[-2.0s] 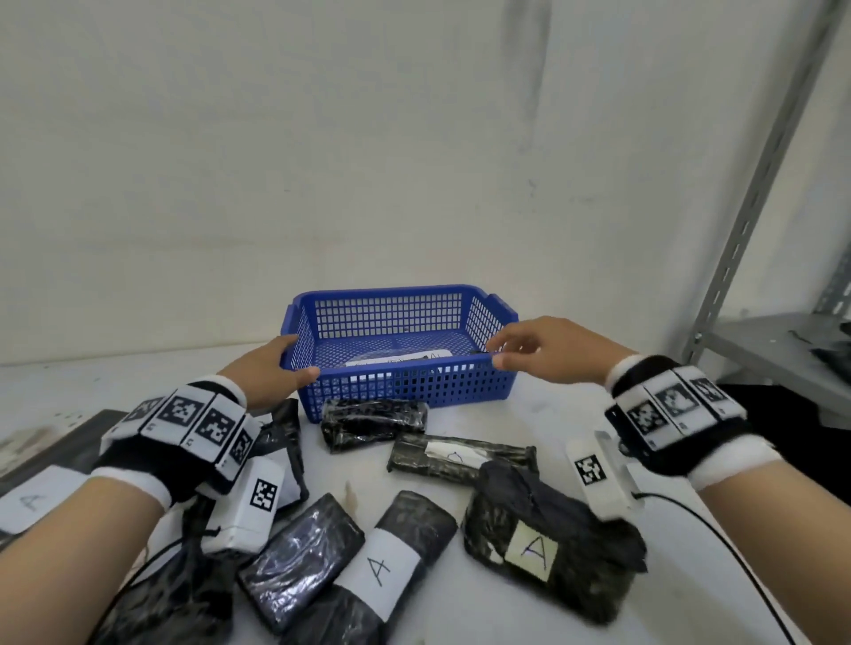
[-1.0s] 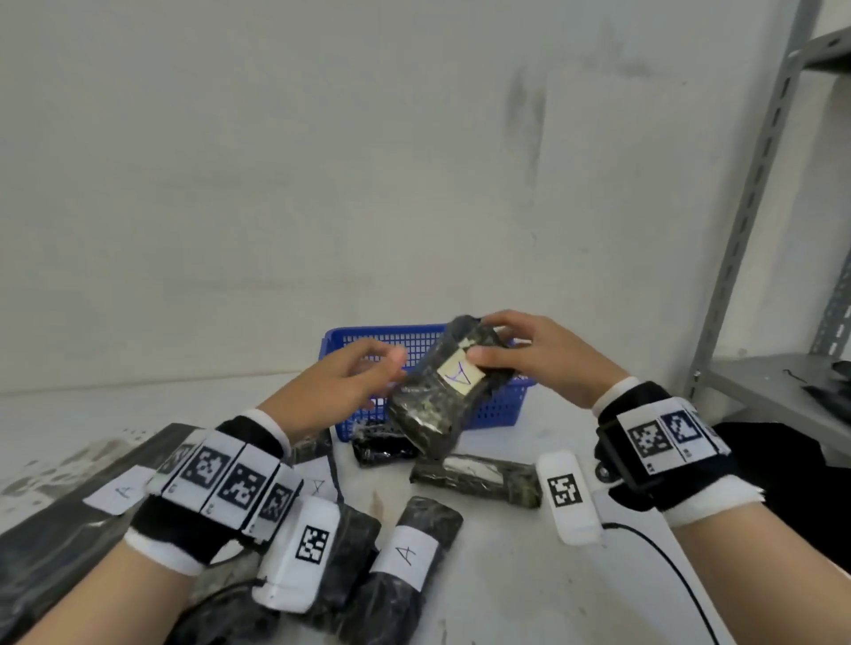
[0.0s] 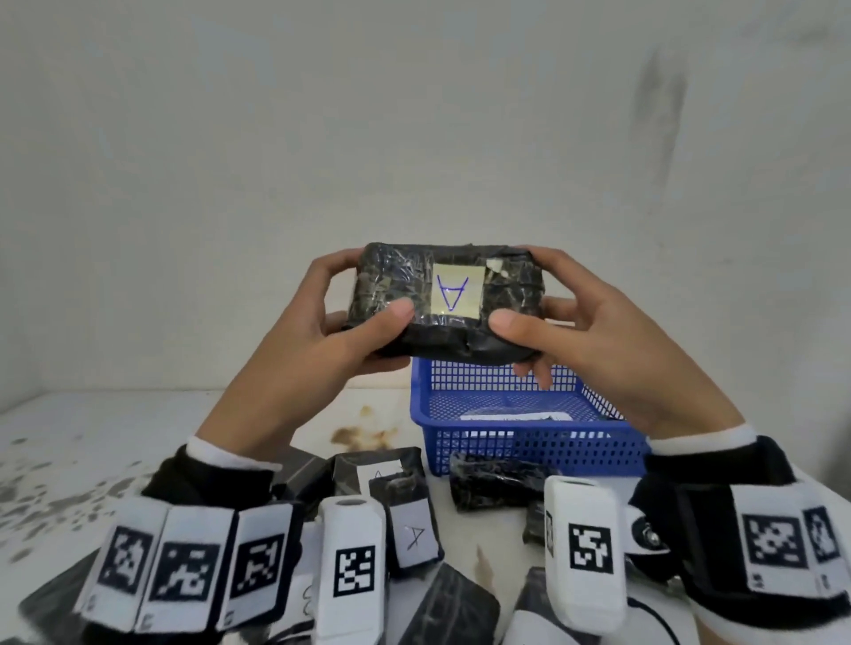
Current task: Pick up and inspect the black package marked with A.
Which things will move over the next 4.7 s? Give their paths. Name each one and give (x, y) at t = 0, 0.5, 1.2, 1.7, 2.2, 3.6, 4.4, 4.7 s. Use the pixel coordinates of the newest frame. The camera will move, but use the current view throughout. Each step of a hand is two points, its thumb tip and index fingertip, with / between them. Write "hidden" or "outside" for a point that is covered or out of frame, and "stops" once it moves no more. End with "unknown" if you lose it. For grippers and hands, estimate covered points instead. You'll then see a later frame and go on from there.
black wrapped package with yellow A label: (448, 302) (431, 295) (430, 294) (429, 298) (426, 308) (417, 294) (418, 292) (425, 295)
left hand: (406, 310)/(383, 254) (417, 304)/(370, 248) (378, 276)/(367, 259) (392, 283)/(366, 264) (367, 261)/(369, 282) (363, 261)/(370, 262) (410, 294)/(376, 260) (384, 252)/(391, 267)
right hand: (501, 316)/(494, 255) (452, 306)/(466, 251) (478, 281)/(469, 253) (442, 312)/(453, 257) (476, 264)/(456, 274) (464, 275)/(460, 272) (427, 312)/(453, 256) (447, 314)/(460, 237)

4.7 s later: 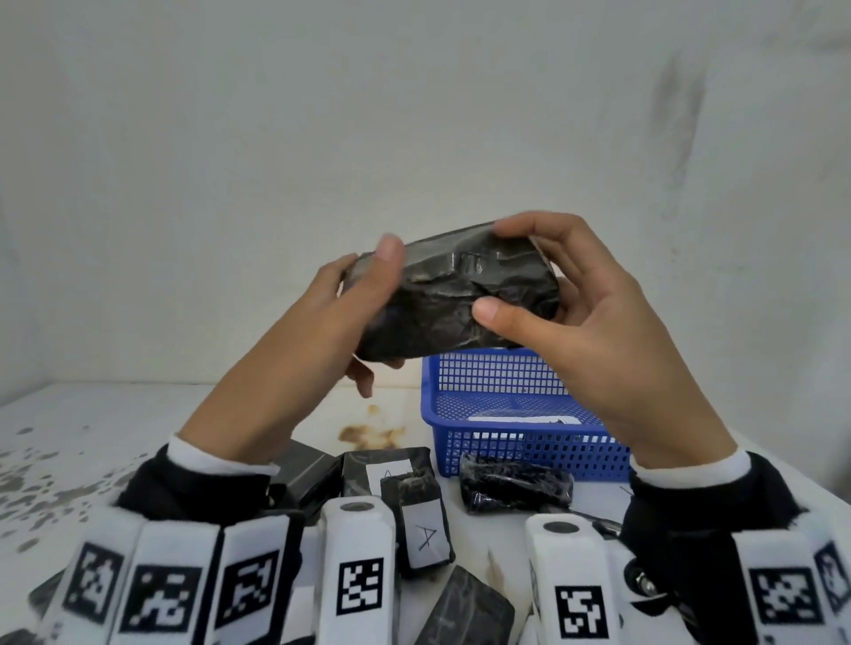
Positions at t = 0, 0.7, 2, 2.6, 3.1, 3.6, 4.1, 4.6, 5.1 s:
black wrapped package with yellow A label: (449, 291) (429, 289) (447, 310) (424, 276) (440, 288) (443, 290) (425, 286) (434, 288) (444, 297)
left hand: (417, 245)/(415, 262) (373, 257)/(374, 255) (417, 236)/(413, 268) (389, 246)/(368, 238) (422, 267)/(409, 264) (431, 258)/(406, 268) (411, 286)/(368, 245) (388, 283)/(372, 253) (432, 272)/(394, 269)
right hand: (475, 311)/(491, 233) (493, 262)/(499, 234) (469, 281)/(488, 286) (495, 266)/(477, 247) (491, 262)/(488, 258) (463, 297)/(483, 268) (480, 284)/(493, 204) (483, 273)/(496, 220) (476, 275)/(493, 238)

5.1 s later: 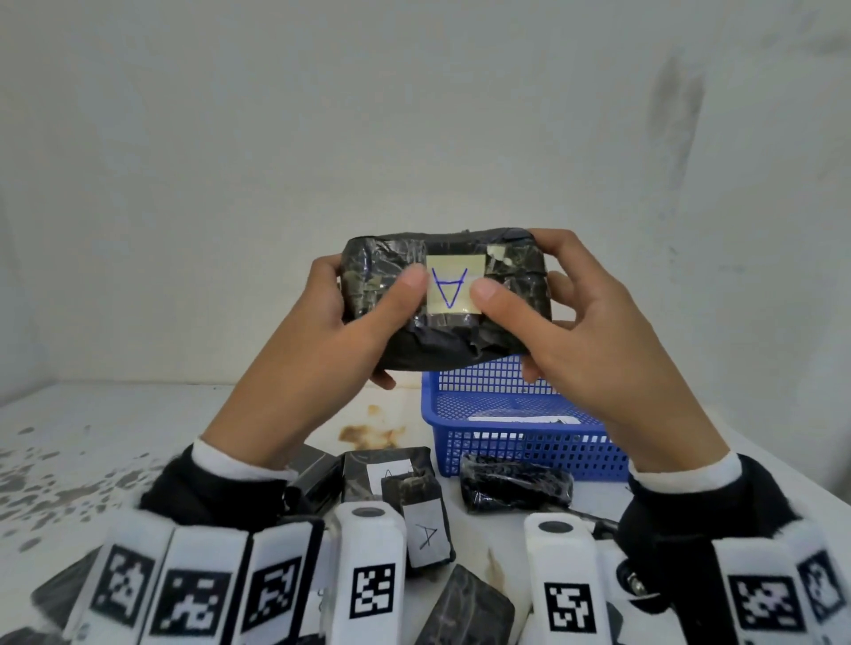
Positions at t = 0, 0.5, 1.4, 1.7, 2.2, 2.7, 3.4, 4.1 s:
black wrapped package with yellow A label: (445, 298) (434, 326) (431, 315) (444, 308) (443, 297) (452, 298) (449, 297) (457, 337)
left hand: (433, 273)/(395, 269) (408, 264)/(396, 273) (435, 320)/(427, 244) (446, 297)/(432, 256) (443, 275)/(442, 249) (418, 242)/(421, 288) (451, 273)/(432, 257) (440, 281)/(439, 266)
right hand: (476, 276)/(494, 239) (481, 287)/(478, 319) (472, 296)/(463, 268) (479, 302)/(462, 254) (463, 305)/(459, 264) (469, 304)/(463, 285) (461, 311)/(483, 225) (468, 294)/(462, 257)

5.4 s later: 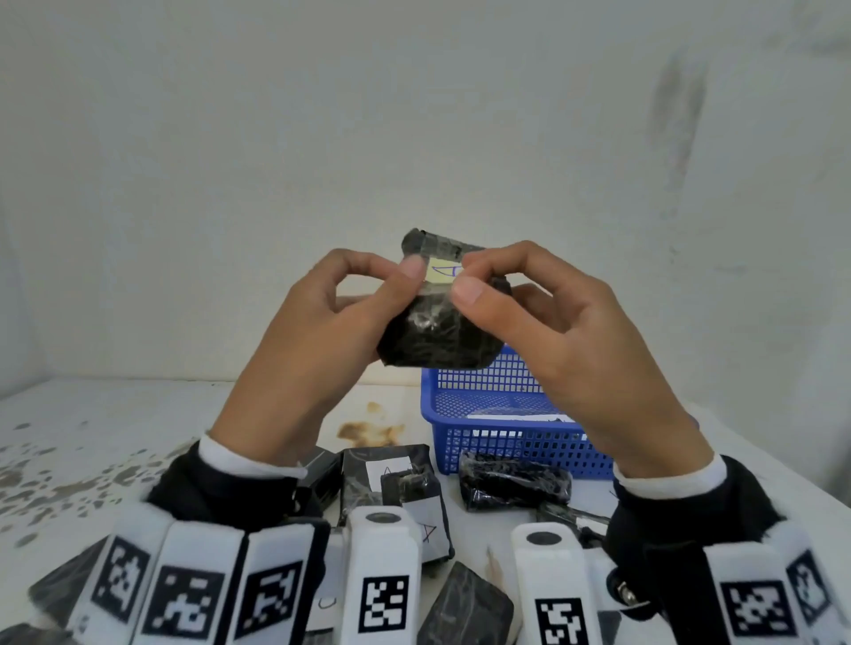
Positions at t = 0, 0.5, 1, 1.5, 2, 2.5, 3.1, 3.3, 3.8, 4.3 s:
black wrapped package with yellow A label: (443, 301) (444, 287) (457, 324) (451, 318) (443, 310) (448, 317) (452, 262) (444, 260) (433, 280) (437, 301)
left hand: (439, 259)/(425, 270) (431, 297)/(389, 223) (453, 291)/(427, 257) (444, 271)/(432, 256) (418, 259)/(423, 258) (437, 237)/(453, 242) (417, 258)/(371, 176) (424, 255)/(371, 189) (433, 274)/(384, 246) (405, 244)/(396, 255)
right hand: (452, 301)/(459, 297) (449, 305)/(498, 200) (467, 295)/(488, 221) (461, 296)/(485, 241) (469, 282)/(470, 232) (486, 279)/(461, 227) (537, 243)/(519, 208) (488, 284)/(514, 186) (469, 303)/(485, 242) (489, 286)/(491, 261)

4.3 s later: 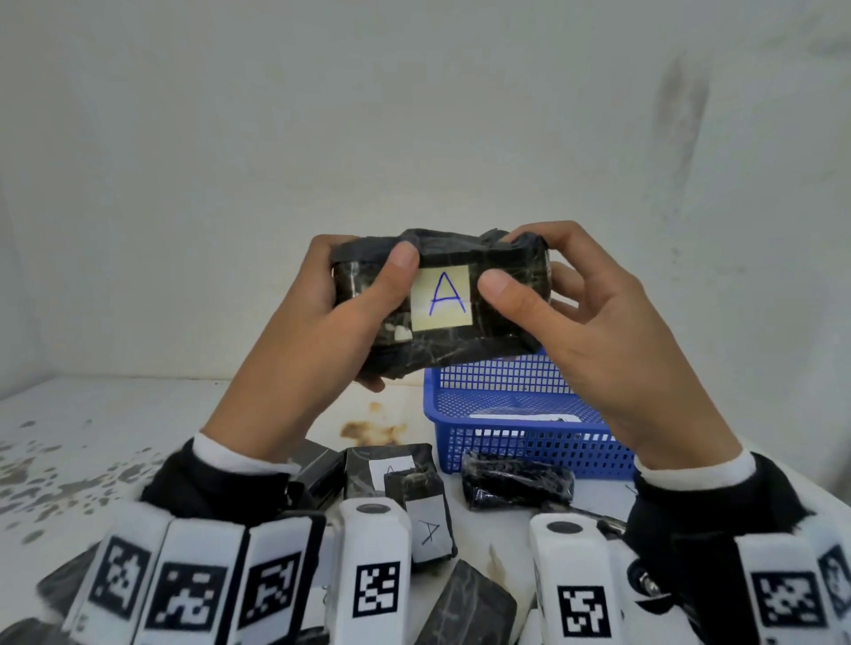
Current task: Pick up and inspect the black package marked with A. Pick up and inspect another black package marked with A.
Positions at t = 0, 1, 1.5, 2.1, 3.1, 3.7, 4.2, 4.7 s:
black wrapped package with yellow A label: (441, 301) (450, 303) (583, 355) (583, 407) stops
long black wrapped package with white A label: (581, 521) (581, 521) (581, 521) (581, 521) (581, 521) (666, 440) (506, 238) (478, 282)
left hand: (411, 244)/(400, 254) (402, 222)/(450, 283) (455, 361)/(411, 345) (447, 401)/(434, 410) (454, 392)/(432, 386) (498, 389)/(499, 380) (417, 253)/(405, 201) (410, 279)/(408, 272)
right hand: (494, 286)/(495, 261) (510, 310)/(528, 197) (604, 352)/(618, 324) (610, 410)/(613, 386) (643, 509)/(645, 507) (659, 405)/(648, 403) (574, 270)/(553, 228) (539, 293)/(529, 255)

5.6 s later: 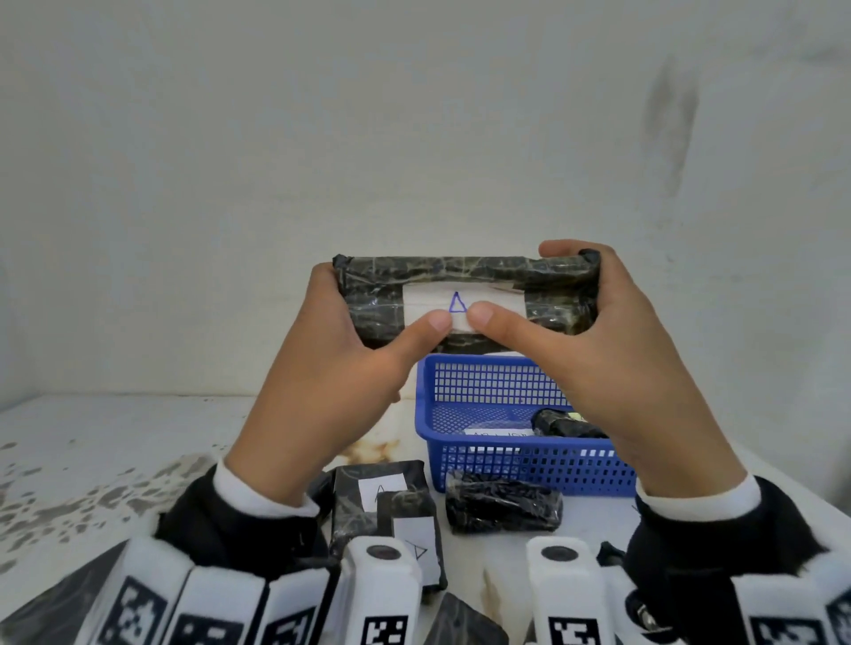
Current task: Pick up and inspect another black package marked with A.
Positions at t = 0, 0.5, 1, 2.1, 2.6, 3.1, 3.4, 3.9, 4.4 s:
long black wrapped package with white A label: (465, 302) (452, 293) (455, 286) (457, 303) (452, 296) (452, 291) (450, 292) (463, 273) (449, 274)
left hand: (454, 301)/(395, 278) (421, 279)/(386, 269) (366, 264)/(391, 272) (439, 278)/(380, 271) (371, 272)/(389, 269) (393, 265)/(382, 274) (435, 265)/(384, 271) (433, 271)/(384, 238) (354, 257)/(373, 250)
right hand: (480, 300)/(533, 237) (499, 289)/(516, 229) (546, 271)/(517, 238) (476, 293)/(529, 269) (540, 275)/(518, 232) (533, 268)/(512, 259) (509, 275)/(504, 269) (496, 281)/(564, 186) (543, 254)/(545, 214)

